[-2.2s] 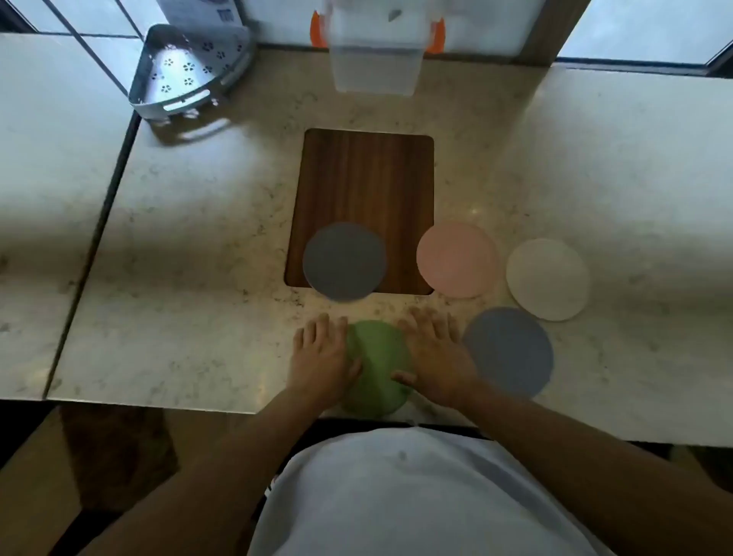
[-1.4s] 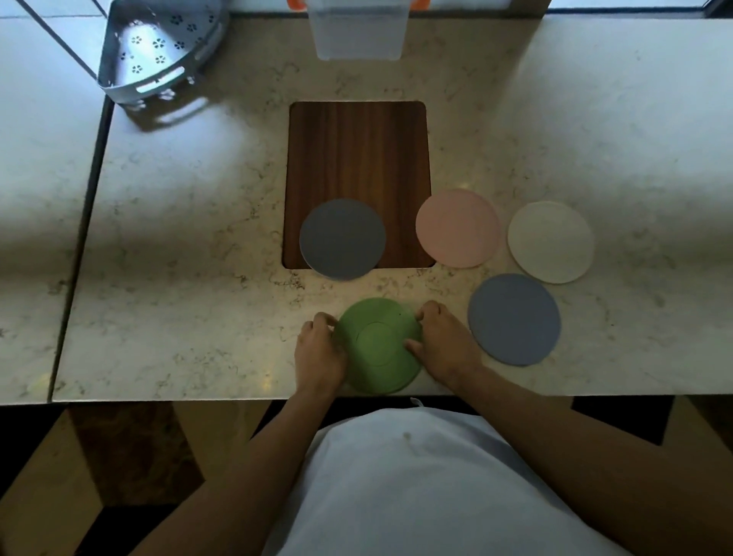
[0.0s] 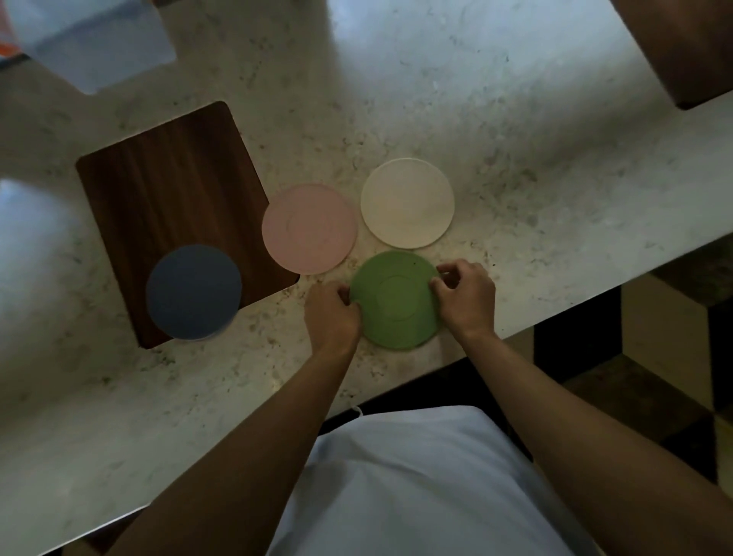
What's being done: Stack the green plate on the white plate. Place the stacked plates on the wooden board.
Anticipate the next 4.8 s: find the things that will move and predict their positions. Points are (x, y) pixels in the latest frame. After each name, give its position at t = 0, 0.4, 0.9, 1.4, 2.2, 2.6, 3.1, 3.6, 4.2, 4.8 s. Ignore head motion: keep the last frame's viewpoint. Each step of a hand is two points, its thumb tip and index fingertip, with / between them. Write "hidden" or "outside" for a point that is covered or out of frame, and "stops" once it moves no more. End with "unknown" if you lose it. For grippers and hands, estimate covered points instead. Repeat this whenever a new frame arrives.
green round plate: (397, 299) (397, 300) (406, 262) (412, 189) (411, 195) (409, 202) (409, 207) (398, 199) (309, 227) (307, 225)
white round plate: (408, 203) (408, 203) (408, 203) hidden hidden hidden hidden (398, 208) (313, 234) (312, 232)
left hand: (354, 304)/(355, 298) (356, 300)/(353, 301) (364, 263)/(361, 259) (371, 181)/(364, 176) (369, 185)/(368, 183) (370, 186)/(368, 184) (373, 195)/(370, 201) (355, 196)/(355, 187) (271, 237)/(268, 230) (263, 233)/(268, 235)
right hand: (434, 277)/(440, 268) (431, 281)/(440, 272) (441, 241)/(448, 233) (445, 173)/(452, 164) (446, 182)/(455, 177) (446, 193)/(456, 190) (441, 201)/(455, 206) (431, 181)/(437, 177) (340, 201)/(337, 193) (332, 207)/(345, 194)

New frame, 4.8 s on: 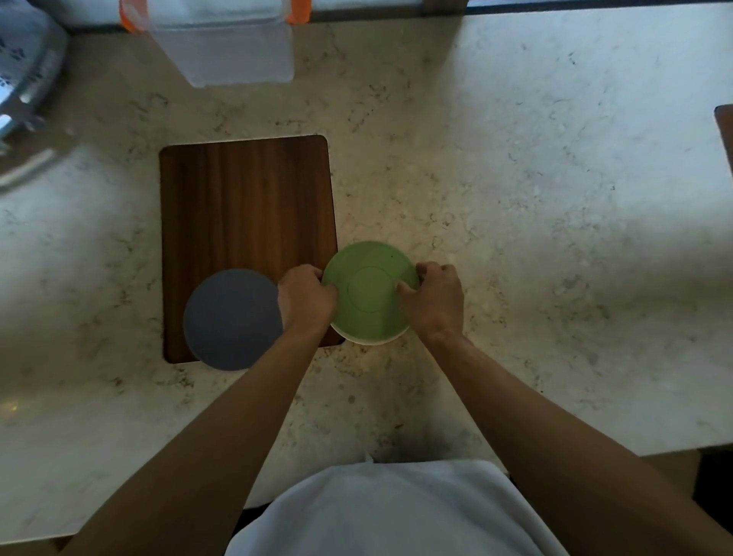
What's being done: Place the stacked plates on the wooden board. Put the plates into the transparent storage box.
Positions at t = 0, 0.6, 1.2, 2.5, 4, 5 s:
green round plate: (370, 291) (367, 294) (256, 318) (222, 319) (233, 326) (227, 327)
white round plate: (370, 296) (367, 299) (255, 325) (219, 325) (229, 331) (224, 334)
left hand: (325, 286)/(328, 288) (328, 289)/(329, 292) (213, 331)/(205, 324) (172, 338)/(188, 331) (180, 339)/(186, 335) (177, 327)/(183, 328)
right hand: (401, 280)/(416, 269) (404, 284)/(415, 275) (294, 294)/(301, 285) (262, 298)/(270, 284) (276, 310)/(290, 291) (274, 307)/(273, 314)

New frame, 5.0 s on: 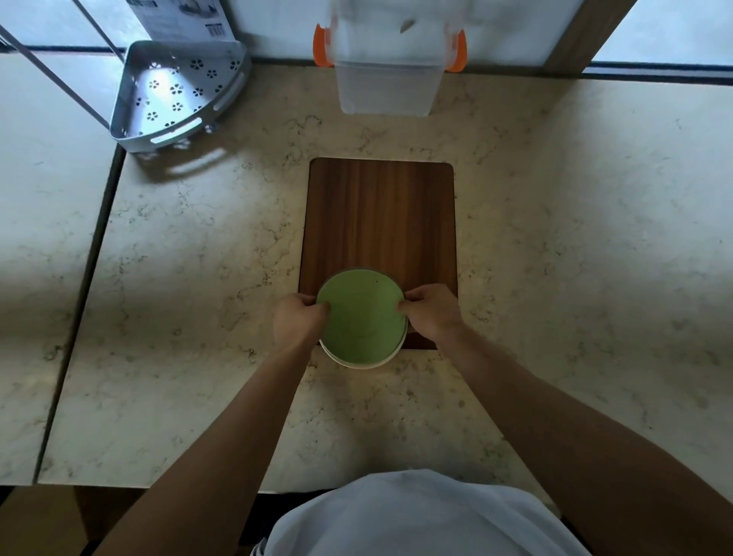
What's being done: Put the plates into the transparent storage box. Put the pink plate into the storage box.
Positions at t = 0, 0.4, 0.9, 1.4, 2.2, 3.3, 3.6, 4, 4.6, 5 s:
green round plate: (362, 316) (385, 288) (425, 196) (435, 176) (425, 113) outside outside (392, 15) stops
white round plate: (362, 321) (384, 292) (418, 204) (424, 184) (415, 128) hidden hidden hidden hidden hidden
left hand: (326, 308)/(329, 310) (337, 282)/(345, 276) (357, 195)/(363, 184) (361, 169)/(365, 161) (352, 105)/(351, 109) outside (344, 14)/(346, 7) (347, 24)/(347, 17) (350, 20)/(347, 11) (350, 13)/(345, 7)
right hand: (400, 306)/(398, 311) (422, 276)/(424, 272) (471, 190)/(475, 185) (483, 164)/(485, 161) (475, 109)/(481, 101) outside (430, 8)/(429, 0) (432, 13)/(435, 10) (428, 17)/(435, 14) (430, 12)/(438, 6)

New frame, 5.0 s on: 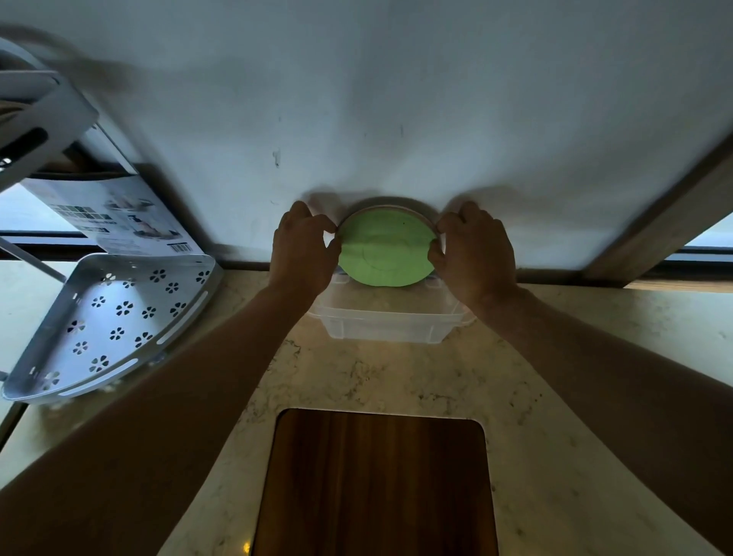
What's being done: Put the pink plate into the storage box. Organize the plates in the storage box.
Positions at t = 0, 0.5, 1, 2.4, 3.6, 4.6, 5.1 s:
pink "Exquisite" plates with hanging tabs: outside outside outside outside (11, 119) (303, 281) (381, 272)
left hand: (338, 237)/(333, 228) (340, 242)/(334, 235) (340, 240)/(333, 231) outside outside outside/(16, 176) (248, 249)/(256, 235)
right hand: (438, 238)/(448, 228) (441, 240)/(448, 233) (438, 236)/(448, 230) (31, 176)/(95, 187) outside unknown

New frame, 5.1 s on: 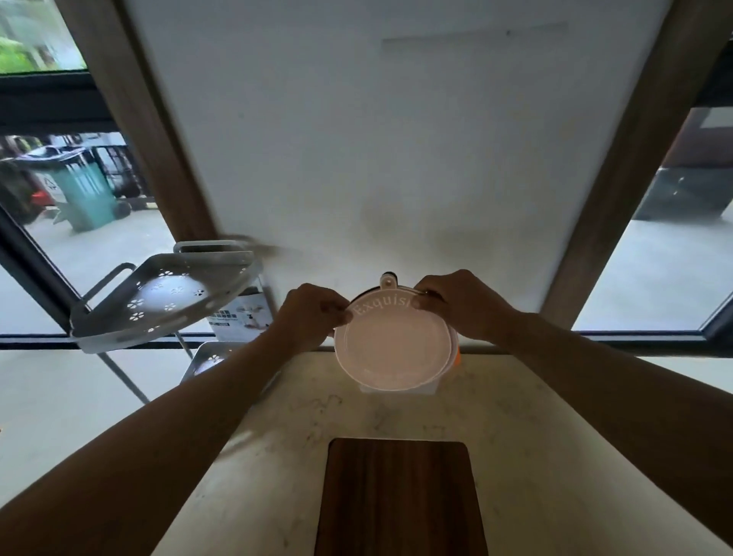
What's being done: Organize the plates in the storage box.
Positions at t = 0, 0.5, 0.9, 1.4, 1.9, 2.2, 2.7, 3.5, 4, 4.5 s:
pink "Exquisite" plates with hanging tabs: (394, 339) (400, 306) (397, 329) (396, 330) (398, 334) (398, 336) (397, 329) stops
left hand: (348, 316)/(350, 311) (367, 289)/(369, 288) (369, 314)/(370, 314) (369, 319)/(369, 314) (377, 325)/(375, 308) (374, 322)/(373, 306) (371, 319)/(371, 306) (372, 317)/(376, 301) stops
right hand: (414, 295)/(416, 299) (417, 285)/(422, 285) (412, 310)/(415, 309) (412, 312)/(416, 310) (415, 323)/(419, 312) (415, 323)/(418, 311) (415, 320)/(417, 308) (416, 319)/(417, 308) (419, 315)/(416, 309) (418, 325)/(417, 311)

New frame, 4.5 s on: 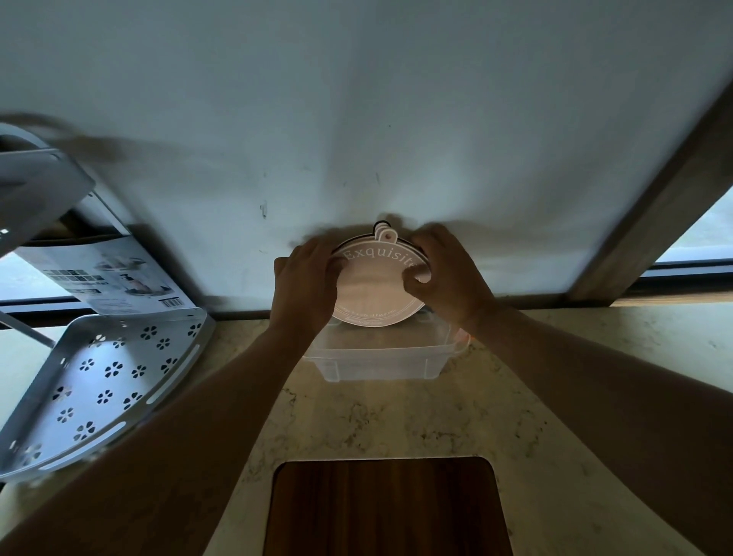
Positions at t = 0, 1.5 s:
left hand: (335, 259)/(339, 243) (333, 274)/(334, 247)

